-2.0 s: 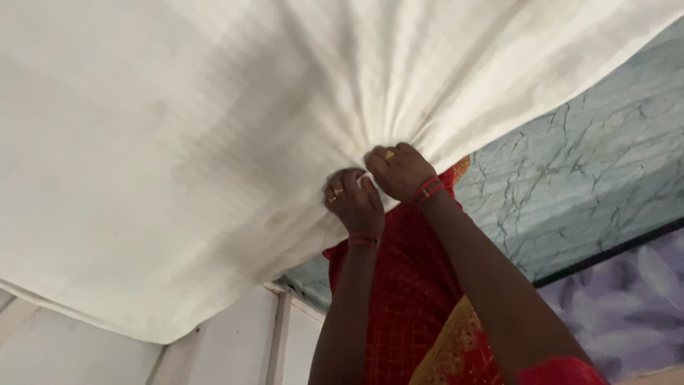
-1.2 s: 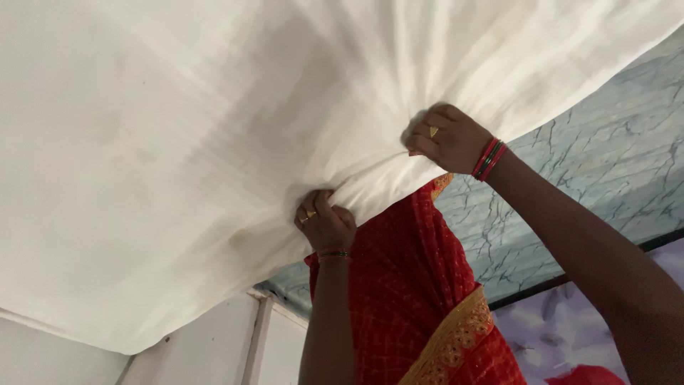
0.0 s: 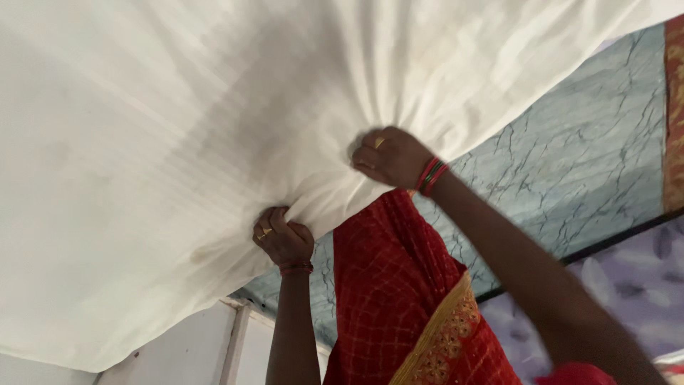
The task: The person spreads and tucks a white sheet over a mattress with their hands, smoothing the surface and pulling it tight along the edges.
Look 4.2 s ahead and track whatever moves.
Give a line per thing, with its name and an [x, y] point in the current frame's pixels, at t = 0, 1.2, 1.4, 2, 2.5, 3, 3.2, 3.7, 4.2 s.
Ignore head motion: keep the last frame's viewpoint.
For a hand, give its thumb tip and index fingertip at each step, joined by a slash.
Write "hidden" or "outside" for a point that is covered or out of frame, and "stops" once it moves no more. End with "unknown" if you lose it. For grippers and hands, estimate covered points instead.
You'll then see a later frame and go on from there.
white bed sheet: [235, 134] [255, 108] [255, 110] [263, 71] [263, 76] [282, 82] [294, 90] [312, 78] [333, 58]
left hand: [290, 222]/[282, 206] [346, 189]/[354, 176] [396, 158]/[396, 154] [405, 129]/[410, 113] [404, 139]/[408, 122] [404, 137]/[405, 121] [404, 138]/[404, 122] [396, 133]/[400, 122] [395, 128]/[401, 120]
right hand: [357, 166]/[357, 154] [420, 119]/[414, 112] [417, 130]/[415, 116] [419, 131]/[418, 122] [420, 137]/[419, 129] [419, 132]/[418, 122] [418, 136]/[417, 123] [486, 67]/[480, 66] [488, 71]/[485, 61]

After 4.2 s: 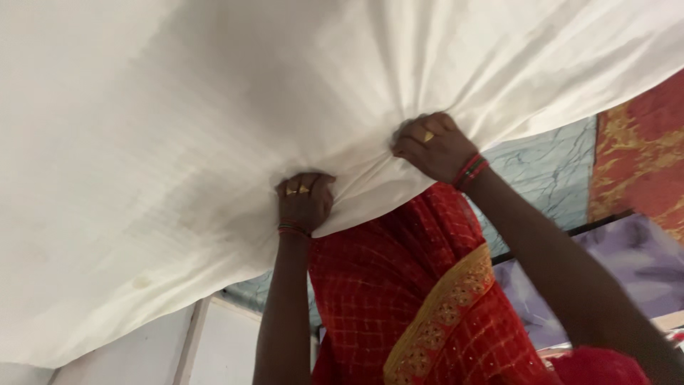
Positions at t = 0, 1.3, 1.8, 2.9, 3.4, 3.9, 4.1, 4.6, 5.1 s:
white bed sheet: [262, 128] [319, 69] [360, 61] outside [321, 16] [350, 14] [364, 14] outside outside
left hand: [323, 188]/[328, 181] [361, 192]/[368, 175] [368, 184]/[372, 171] [441, 144]/[447, 129] [435, 151]/[441, 138] [429, 153]/[435, 140] [435, 146]/[440, 139] [523, 98]/[532, 78] [508, 119]/[513, 99]
right hand: [401, 154]/[399, 145] [473, 127]/[460, 119] [468, 126]/[447, 115] [485, 115]/[488, 116] [540, 97]/[534, 87] [535, 102]/[534, 92] [535, 94]/[536, 89] [531, 99]/[531, 92] [531, 104]/[529, 94]

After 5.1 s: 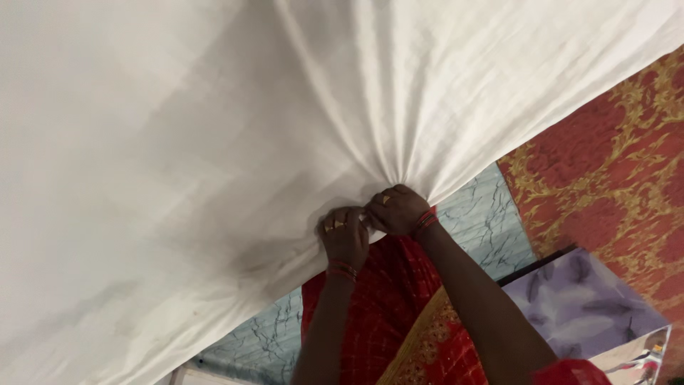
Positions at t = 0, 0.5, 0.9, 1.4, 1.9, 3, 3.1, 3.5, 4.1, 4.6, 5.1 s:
white bed sheet: [256, 144] [271, 158] [281, 161] [308, 121] [331, 99] [395, 52] [394, 50] [416, 40] [391, 33] [357, 67] [375, 93]
left hand: [363, 225]/[363, 212] [361, 221]/[360, 210] [357, 223]/[360, 212] [371, 210]/[374, 202] [426, 177]/[425, 163] [489, 148]/[486, 138] [486, 149]/[484, 142] [480, 153]/[477, 145] [479, 152]/[475, 146] [498, 146]/[491, 144] [540, 107]/[530, 103]
right hand: [371, 217]/[371, 208] [398, 205]/[391, 203] [445, 167]/[438, 165] [449, 178]/[437, 164] [442, 182]/[434, 167] [529, 107]/[539, 111] [531, 106]/[541, 111] [574, 96]/[573, 81] [548, 112]/[553, 97] [556, 120]/[551, 94] [556, 112]/[551, 87]

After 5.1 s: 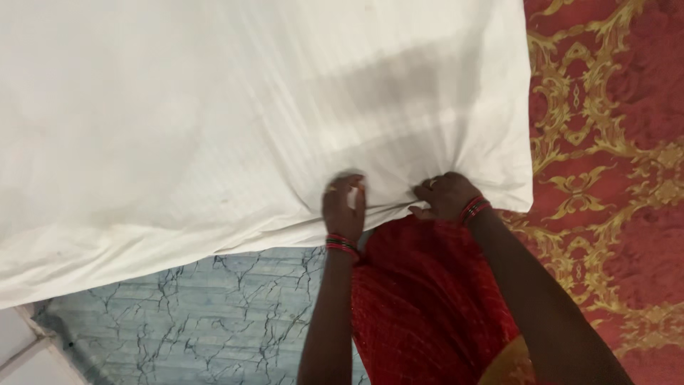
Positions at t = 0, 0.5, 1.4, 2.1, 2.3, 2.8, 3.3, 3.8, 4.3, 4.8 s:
white bed sheet: [251, 123] [271, 100] [305, 65] [287, 45] [286, 46] [288, 44] [279, 57] [266, 66] [265, 77] [280, 77]
left hand: [366, 185]/[365, 181] [377, 179]/[377, 185] [372, 185]/[373, 190] [370, 187]/[373, 192] [369, 189]/[372, 194] [369, 190]/[372, 192] [370, 194]/[372, 198] [376, 134]/[381, 128] [441, 136]/[443, 117] [442, 128]/[440, 109]
right hand: [414, 211]/[422, 191] [411, 207]/[421, 194] [460, 171]/[501, 130] [463, 127]/[464, 117] [452, 115]/[456, 87] [447, 117]/[461, 78] [448, 119]/[460, 81] [454, 121]/[467, 85] [453, 134]/[465, 96] [455, 114]/[467, 76]

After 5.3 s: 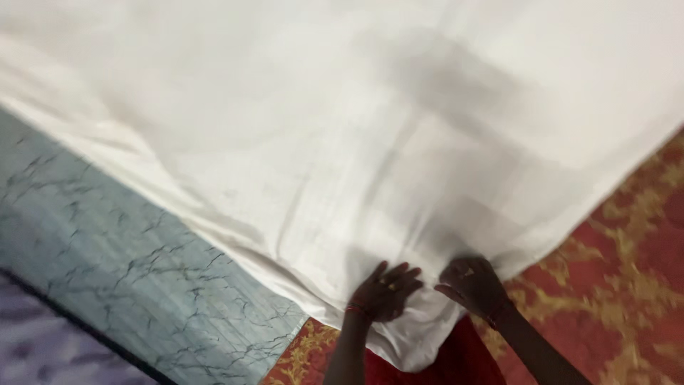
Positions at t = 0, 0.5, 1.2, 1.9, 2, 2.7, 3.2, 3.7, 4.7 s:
white bed sheet: [353, 123] [375, 200] [385, 239] [382, 250] [381, 252] [374, 250] [370, 242] [373, 213] [379, 189]
left hand: [401, 298]/[419, 280] [405, 306]/[424, 285] [336, 281]/[305, 275] [425, 380]/[413, 352] [428, 374]/[410, 344] [417, 326]/[409, 314] [380, 267]/[361, 249] [427, 288]/[429, 262] [421, 289]/[425, 265]
right hand: [439, 285]/[446, 277] [442, 270]/[452, 273] [452, 266]/[459, 271] [443, 268]/[451, 274] [441, 269]/[450, 275] [438, 270]/[447, 276] [437, 275]/[444, 278] [442, 281]/[448, 279] [522, 248]/[523, 237]

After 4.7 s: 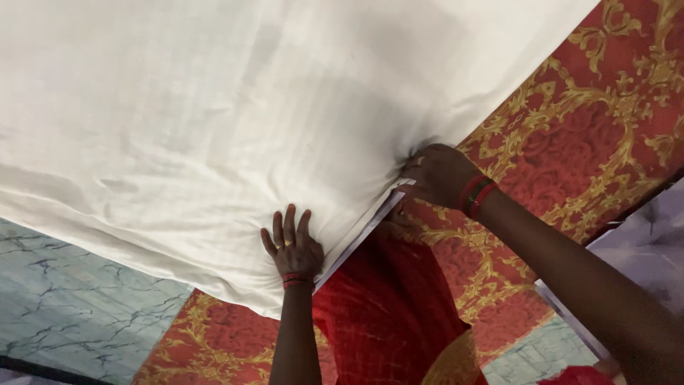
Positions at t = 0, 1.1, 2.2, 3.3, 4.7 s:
white bed sheet: [246, 123] [276, 141] [285, 141] [341, 124] [364, 101]
left hand: [305, 236]/[308, 210] [363, 194]/[361, 192] [373, 213]/[369, 194] [400, 174]/[400, 174] [447, 110]/[440, 113]
right hand: [398, 188]/[402, 176] [397, 166]/[406, 165] [429, 143]/[433, 136] [418, 138]/[434, 132] [473, 104]/[466, 95]

